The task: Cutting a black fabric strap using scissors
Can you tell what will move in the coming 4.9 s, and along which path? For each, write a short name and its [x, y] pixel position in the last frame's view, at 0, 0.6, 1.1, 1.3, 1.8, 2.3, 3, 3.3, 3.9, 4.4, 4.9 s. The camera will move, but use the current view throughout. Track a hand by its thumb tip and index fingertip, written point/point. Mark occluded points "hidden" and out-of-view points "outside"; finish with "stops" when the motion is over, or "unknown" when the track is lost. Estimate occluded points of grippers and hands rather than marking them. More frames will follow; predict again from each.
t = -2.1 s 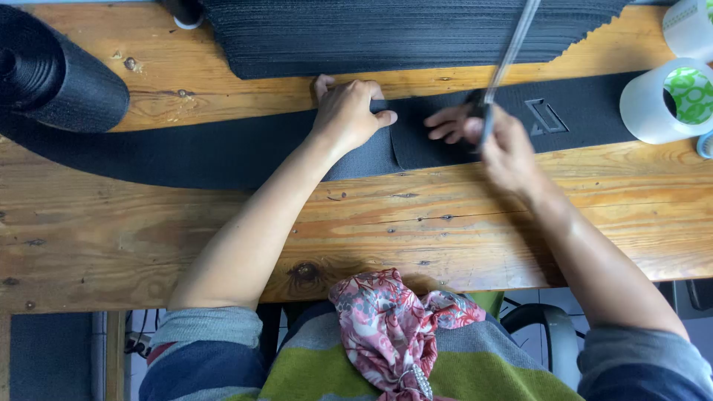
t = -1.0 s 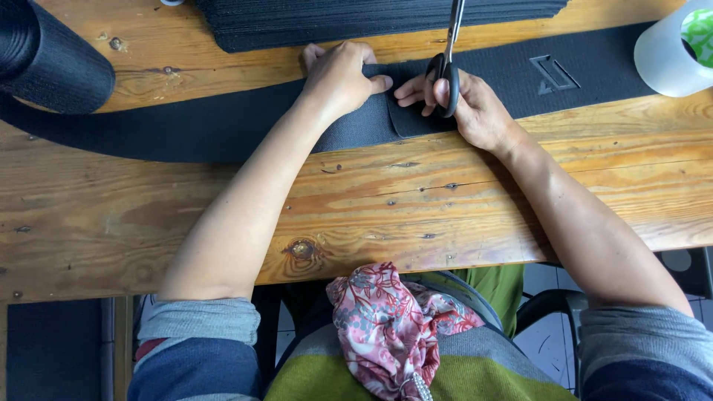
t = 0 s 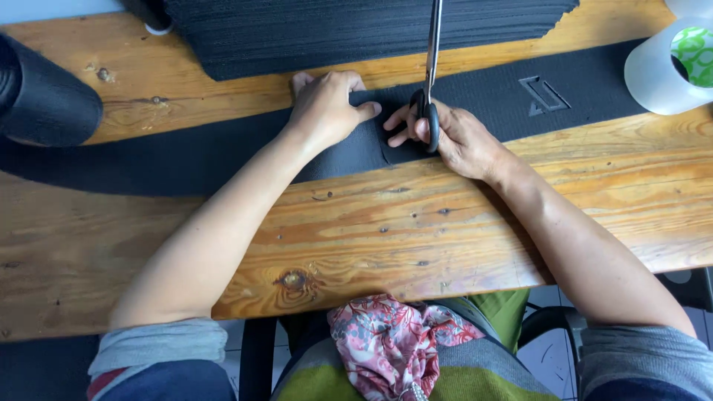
black-handled scissors: [429, 89] [425, 91] [419, 104] [415, 109] [412, 104] [412, 105] [409, 108] [408, 107] [410, 110] [428, 97] [438, 88]
right hand: [419, 123]/[416, 138] [406, 125]/[406, 138] [404, 135]/[408, 147] [399, 146]/[402, 152] [400, 142]/[402, 149] [398, 140]/[400, 147] [394, 141]/[399, 154] [392, 140]/[397, 151] [393, 143]/[390, 151] [410, 129]/[410, 142] [438, 113]/[434, 111]

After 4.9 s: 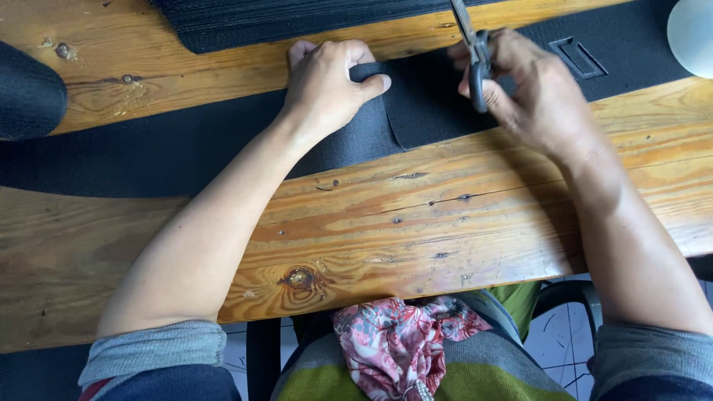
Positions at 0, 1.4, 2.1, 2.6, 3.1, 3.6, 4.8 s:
black-handled scissors: [472, 50] [455, 63] [506, 28] [475, 42] [464, 48] [462, 53] [454, 55]
right hand: [473, 81]/[465, 81] [447, 94]/[434, 107] [507, 57]/[471, 88] [469, 73]/[447, 99] [461, 82]/[442, 107] [457, 85]/[440, 111] [449, 91]/[438, 115]

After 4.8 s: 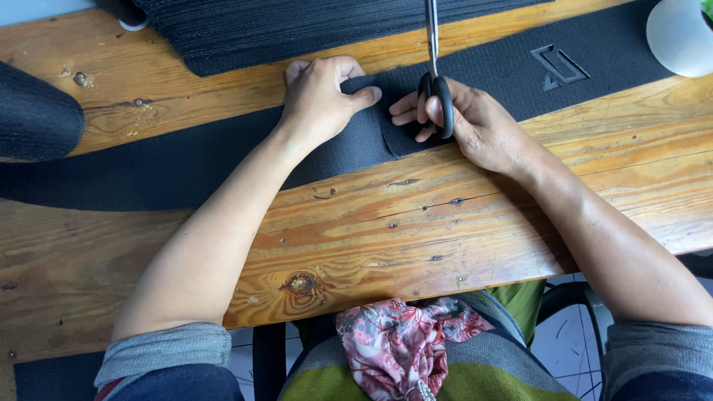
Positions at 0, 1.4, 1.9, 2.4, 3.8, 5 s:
black-handled scissors: [433, 69] [436, 73] [433, 80] [433, 80] [419, 86] [425, 82]
right hand: [429, 102]/[423, 124] [433, 101]/[422, 128] [430, 114]/[418, 135] [429, 111]/[417, 134] [417, 121]/[394, 123] [420, 118]/[400, 118]

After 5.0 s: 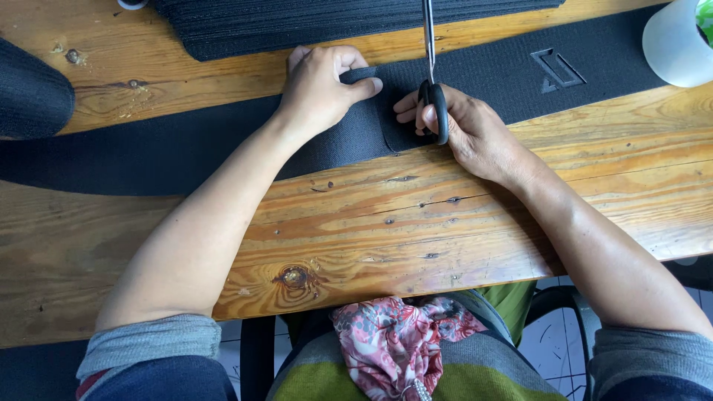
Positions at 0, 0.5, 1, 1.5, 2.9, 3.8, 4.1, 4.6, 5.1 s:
black-handled scissors: [431, 76] [433, 75] [441, 70] [436, 79] [419, 186] [458, 52] [457, 54] [456, 52] [460, 47]
right hand: [425, 110]/[403, 111] [426, 110]/[404, 111] [440, 103]/[438, 132] [439, 111]/[432, 142] [454, 208]/[448, 245] [448, 81]/[440, 97] [442, 82]/[436, 98] [441, 82]/[432, 98] [447, 78]/[442, 93]

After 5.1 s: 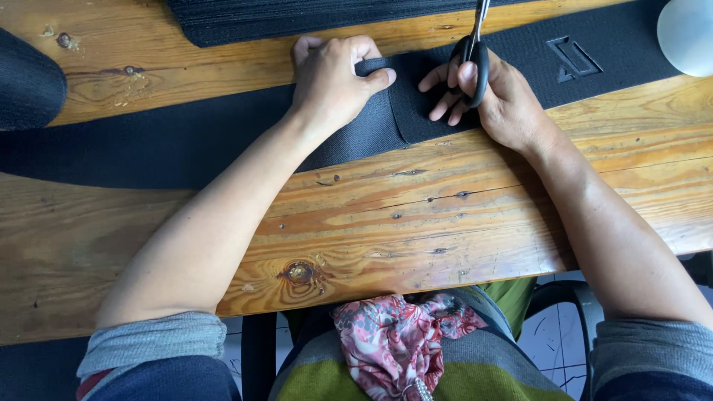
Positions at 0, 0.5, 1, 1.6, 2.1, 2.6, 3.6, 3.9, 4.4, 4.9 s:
black-handled scissors: [476, 36] [475, 38] [466, 45] [461, 52] [452, 64] [455, 166] [457, 62] stops
right hand: [462, 68]/[454, 84] [464, 69]/[457, 82] [457, 75]/[450, 93] [453, 85]/[450, 103] [444, 96]/[439, 122] [485, 202]/[465, 228] [451, 97]/[437, 112] stops

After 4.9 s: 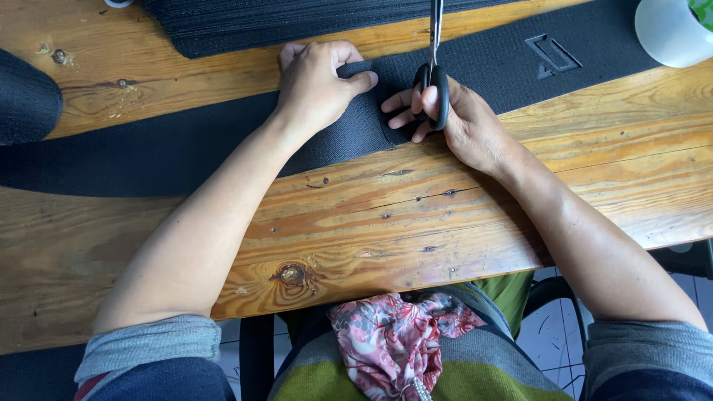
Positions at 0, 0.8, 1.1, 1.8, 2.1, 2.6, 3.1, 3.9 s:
black-handled scissors: [432, 62] [453, 132] [457, 213] [415, 182] [417, 179] [415, 175] stops
right hand: [428, 93]/[418, 111] [478, 159]/[458, 198] [500, 238]/[478, 283] [443, 206]/[431, 244] [436, 203]/[424, 239] [443, 199]/[426, 236] [432, 198]/[424, 236] [432, 191]/[426, 232]

